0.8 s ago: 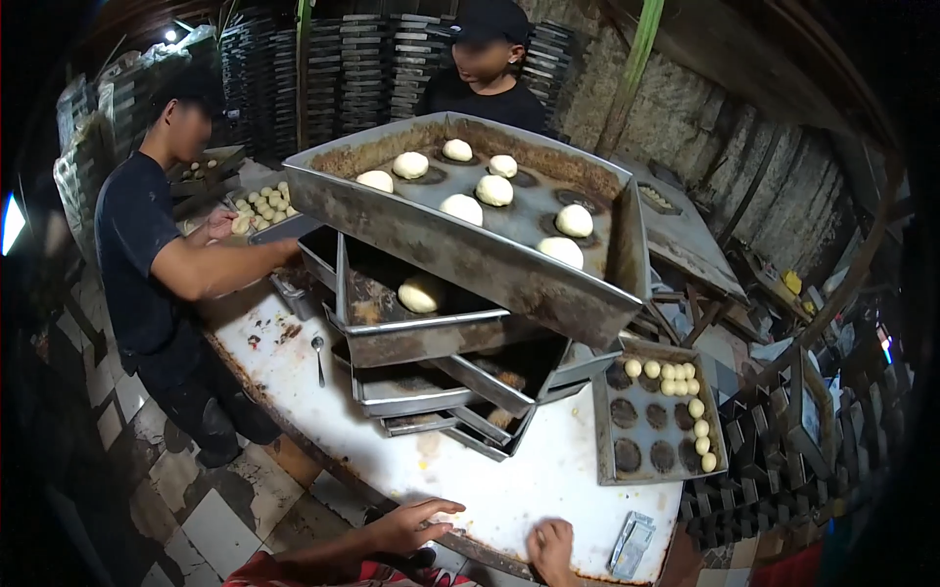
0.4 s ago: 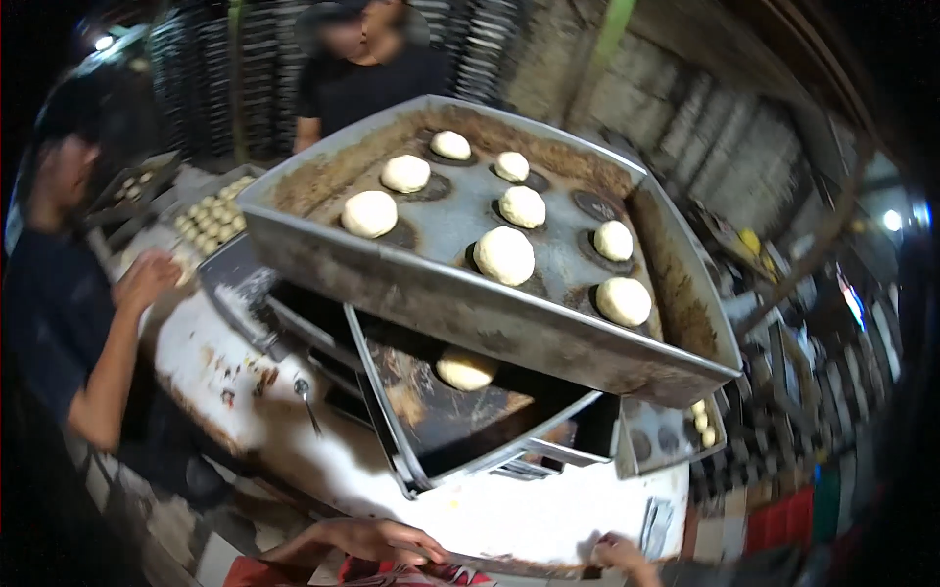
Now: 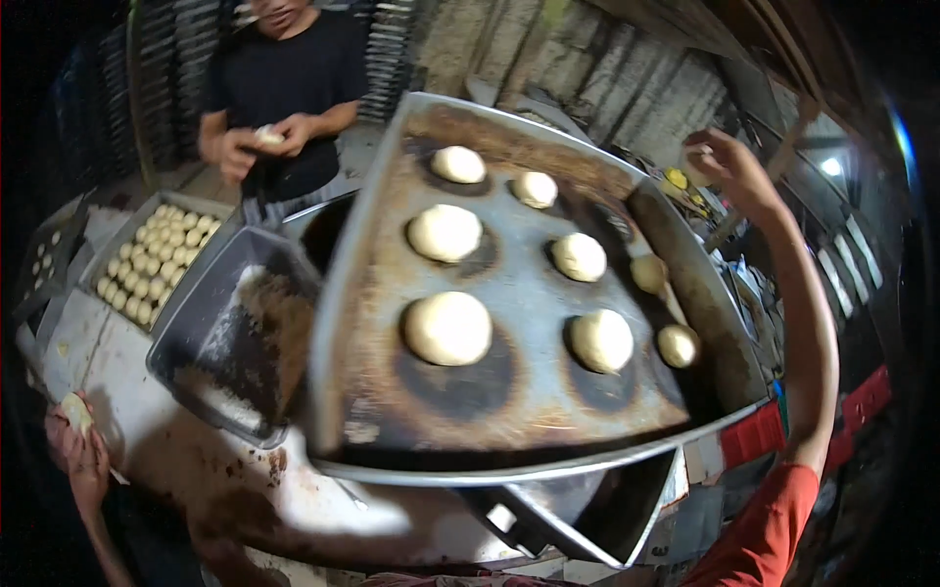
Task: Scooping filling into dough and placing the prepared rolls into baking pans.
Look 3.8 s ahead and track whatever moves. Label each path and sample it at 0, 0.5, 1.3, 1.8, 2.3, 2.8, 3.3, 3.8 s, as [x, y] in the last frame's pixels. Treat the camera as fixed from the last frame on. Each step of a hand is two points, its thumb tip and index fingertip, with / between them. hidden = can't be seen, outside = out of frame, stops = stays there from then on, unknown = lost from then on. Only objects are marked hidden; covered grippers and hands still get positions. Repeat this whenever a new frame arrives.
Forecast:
metal baking pan with small dough balls along its edges: [674, 385] [674, 385] [674, 385] [674, 385] [674, 385] [674, 374] [668, 377] [690, 437]
small dough ball: [695, 389] [695, 389] [695, 389] [695, 389] [695, 389] [698, 388] [686, 392] [591, 550]
left hand: [274, 505]/[283, 481] [277, 323]/[277, 324] [519, 116]/[498, 98] [574, 192]/[557, 159] [565, 577]/[554, 563] [633, 433]/[614, 421] [605, 438]/[590, 425] [562, 559]/[571, 542]
right hand: [697, 173]/[694, 157] [733, 213]/[722, 198] [756, 429]/[755, 419] [738, 425]/[731, 417] [716, 443]/[711, 442] [693, 375]/[692, 373] [677, 399]/[678, 394] [601, 552]/[603, 541]

